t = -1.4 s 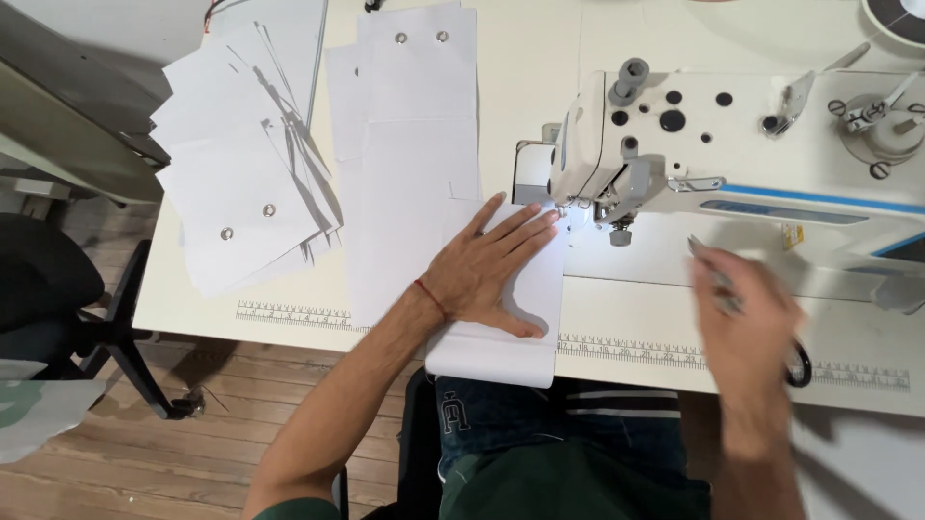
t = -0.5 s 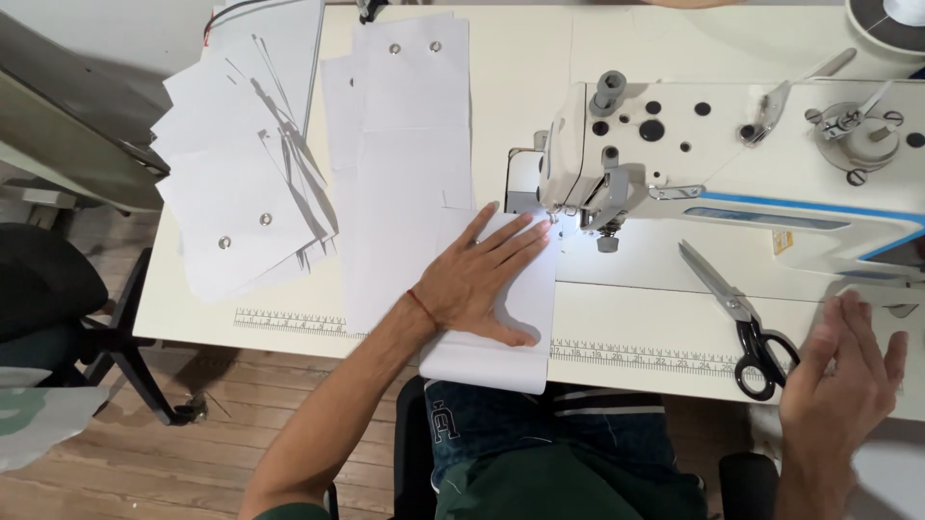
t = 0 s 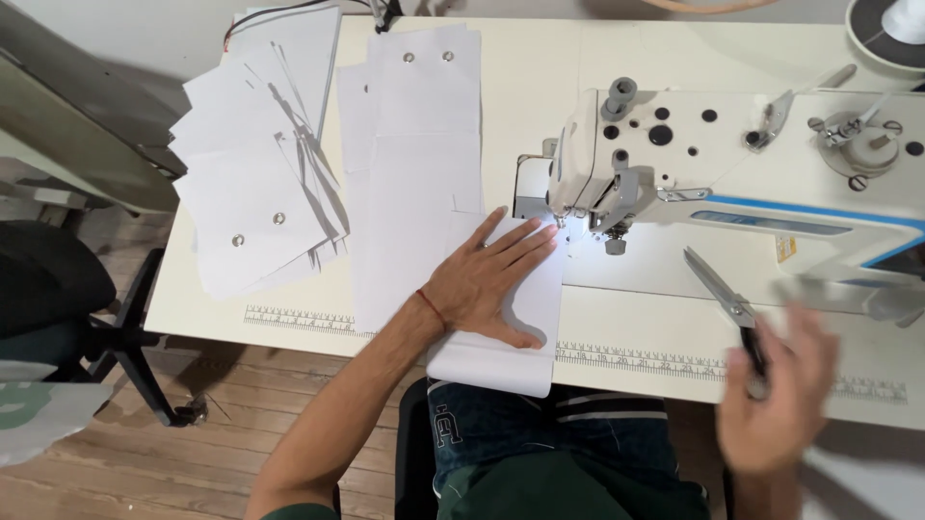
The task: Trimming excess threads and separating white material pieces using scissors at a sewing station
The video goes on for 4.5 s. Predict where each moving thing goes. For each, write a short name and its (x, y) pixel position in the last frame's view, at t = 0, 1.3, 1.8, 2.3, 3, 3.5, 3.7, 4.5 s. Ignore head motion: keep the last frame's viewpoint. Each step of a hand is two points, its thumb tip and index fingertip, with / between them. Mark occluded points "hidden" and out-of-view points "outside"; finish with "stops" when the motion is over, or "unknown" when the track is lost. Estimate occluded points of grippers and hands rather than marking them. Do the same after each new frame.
long white sewn panel with two eyelets: (499, 319) (501, 310) (502, 304) (502, 299) (502, 291) (503, 285) (503, 282) (503, 271)
left hand: (544, 349)/(554, 240) (544, 336)/(556, 226) (544, 328)/(554, 220) (546, 319)/(551, 213) (544, 318)/(552, 211) (543, 308)/(550, 207) (545, 304)/(547, 206) (545, 287)/(545, 191)
right hand: (738, 350)/(767, 320) (549, 390)/(548, 352) (545, 392)/(543, 357) (546, 393)/(542, 359) (546, 388)/(544, 356) (545, 387)/(543, 353) (544, 385)/(543, 352) (542, 372)/(546, 334)

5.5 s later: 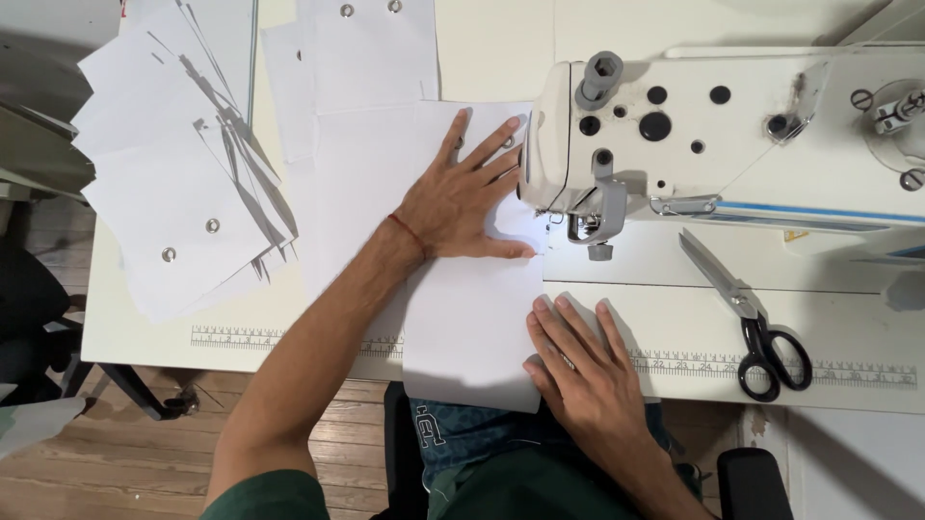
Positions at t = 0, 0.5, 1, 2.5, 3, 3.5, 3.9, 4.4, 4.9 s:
black-handled scissors: (747, 311) (747, 311) (747, 311) (747, 311) (747, 311) (747, 311) (764, 305) (741, 323) (620, 370)
long white sewn panel with two eyelets: (476, 256) (478, 250) (479, 243) (482, 234) (483, 230) (484, 230) (491, 223) (484, 223) (455, 223)
left hand: (533, 255)/(505, 186) (534, 242)/(516, 162) (536, 232)/(525, 137) (529, 202)/(525, 169) (530, 200)/(516, 181) (530, 196)/(521, 165) (447, 123)/(425, 100) (465, 153)/(434, 79) (435, 164)/(430, 135)
right hand: (526, 362)/(527, 319) (527, 356)/(529, 314) (530, 343)/(532, 303) (812, 331)/(850, 309) (870, 322)/(869, 300) (844, 346)/(885, 325) (774, 368)/(797, 335) (746, 375)/(800, 329) (621, 426)/(619, 370)

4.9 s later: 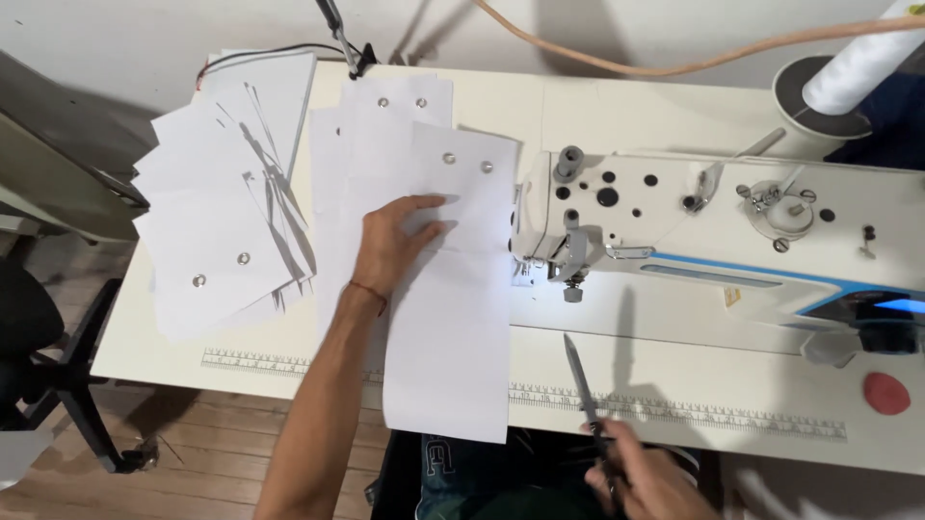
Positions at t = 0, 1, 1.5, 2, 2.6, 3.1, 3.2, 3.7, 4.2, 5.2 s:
black-handled scissors: (593, 416) (471, 335) (402, 377) (326, 363) (502, 357) (629, 335) (623, 331) (604, 333) stops
long white sewn panel with two eyelets: (452, 279) (403, 304) (391, 304) (392, 308) (394, 304) (383, 309) (372, 309) (404, 389) (409, 199) (413, 208)
stack of long white eyelet panels: (361, 188) (361, 188) (361, 188) (361, 188) (361, 188) (361, 188) (361, 188) (361, 188) (361, 188) (389, 208)
left hand: (443, 225)/(441, 202) (337, 299)/(307, 251) (304, 316)/(286, 295) (301, 319)/(275, 300) outside/(90, 509) (347, 426)/(356, 410) (330, 419)/(339, 393) outside/(377, 474) (363, 332)/(340, 298) (380, 164)/(348, 124)
right hand: (594, 475)/(592, 422) (483, 362)/(457, 377) (429, 382)/(409, 426) (341, 371)/(338, 405) (508, 406)/(503, 390) (645, 388)/(636, 346) (637, 388)/(642, 336) (426, 328)/(431, 273) (433, 159)/(453, 102) (419, 154)/(440, 114)

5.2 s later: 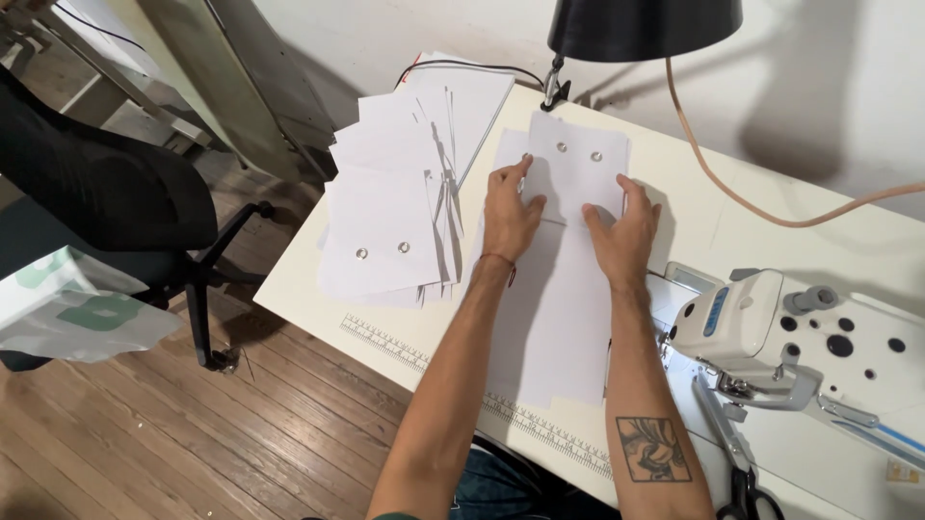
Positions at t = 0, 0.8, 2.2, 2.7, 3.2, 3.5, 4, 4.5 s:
long white sewn panel with two eyelets: (558, 253) (537, 257) (535, 243) stops
white square piece with two eyelets: (379, 230) (379, 230) (376, 236) (375, 238) (333, 231) (360, 234) (370, 237) (373, 240)
left hand: (540, 201)/(525, 157) (535, 239)/(511, 180) (342, 217)/(310, 193) (329, 217)/(322, 209) (287, 222)/(277, 223) (309, 218)/(301, 216) (322, 216)/(315, 209) (324, 218)/(319, 215)
right hand: (585, 206)/(620, 175) (582, 206)/(603, 186) (579, 208)/(599, 184) (582, 210)/(602, 189) (587, 205)/(603, 187) (584, 206)/(596, 192) stops

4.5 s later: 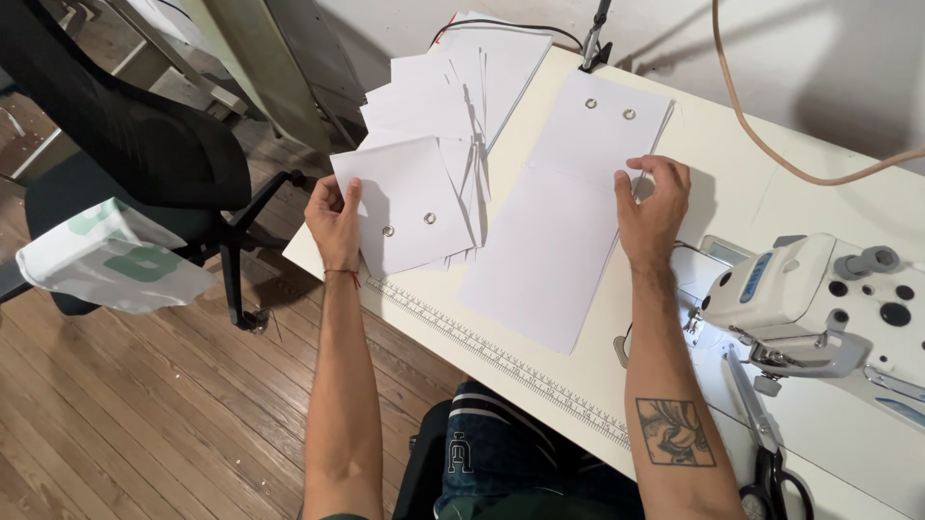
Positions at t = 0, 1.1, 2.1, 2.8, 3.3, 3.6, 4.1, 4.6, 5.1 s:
white square piece with two eyelets: (402, 204) (399, 206) (410, 211) (410, 211) (410, 211) (421, 214) (472, 281) (548, 332) (584, 392)
left hand: (355, 179)/(350, 176) (353, 183)/(350, 176) (413, 308)/(388, 282) (426, 308)/(407, 277) (418, 265)/(374, 242) (419, 268)/(381, 246) (480, 340)/(452, 300) (521, 373)/(509, 319) (483, 265)/(481, 233)
right hand: (621, 173)/(630, 165) (619, 174)/(628, 167) (600, 178)/(606, 167) (577, 200)/(589, 181) (579, 195)/(591, 180) (585, 188)/(592, 180) (535, 237)/(525, 217) (576, 367)/(613, 293) (611, 418)/(618, 398)

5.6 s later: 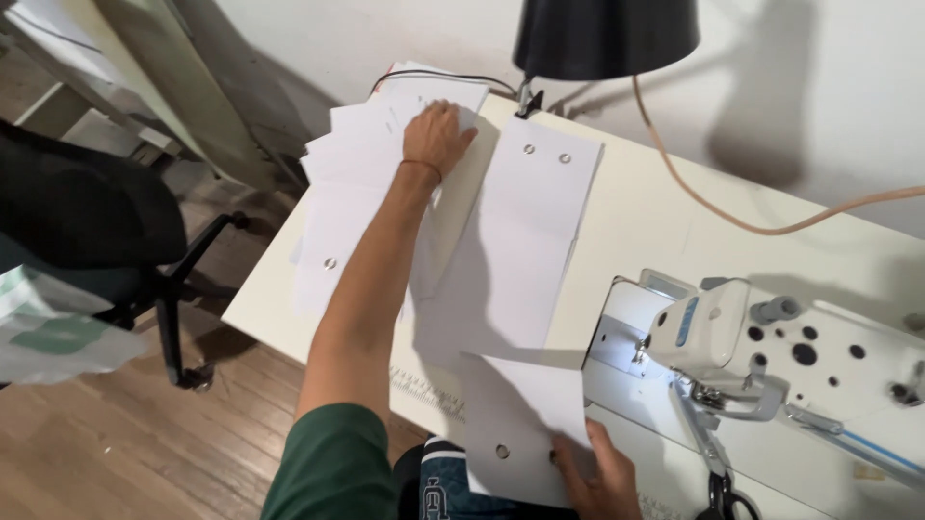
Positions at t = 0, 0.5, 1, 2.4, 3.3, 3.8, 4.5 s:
white square piece with two eyelets: (526, 429) (524, 420) (524, 423) (524, 431) (576, 510) (571, 423) (550, 407)
long plain white sheet: (445, 98) (445, 102) (436, 105) (432, 69) (498, 353) (526, 340) (498, 329)
left hand: (475, 133)/(457, 120) (459, 131)/(467, 137) (443, 125)/(447, 110) outside (424, 230)/(428, 215) (494, 240)/(477, 207) (494, 409)/(503, 360)
right hand: (560, 442)/(565, 420) (557, 436)/(560, 416) (558, 435)/(561, 417) (557, 438)/(560, 416) (593, 453)/(587, 437) (613, 424)/(636, 386) (596, 405)/(612, 372)

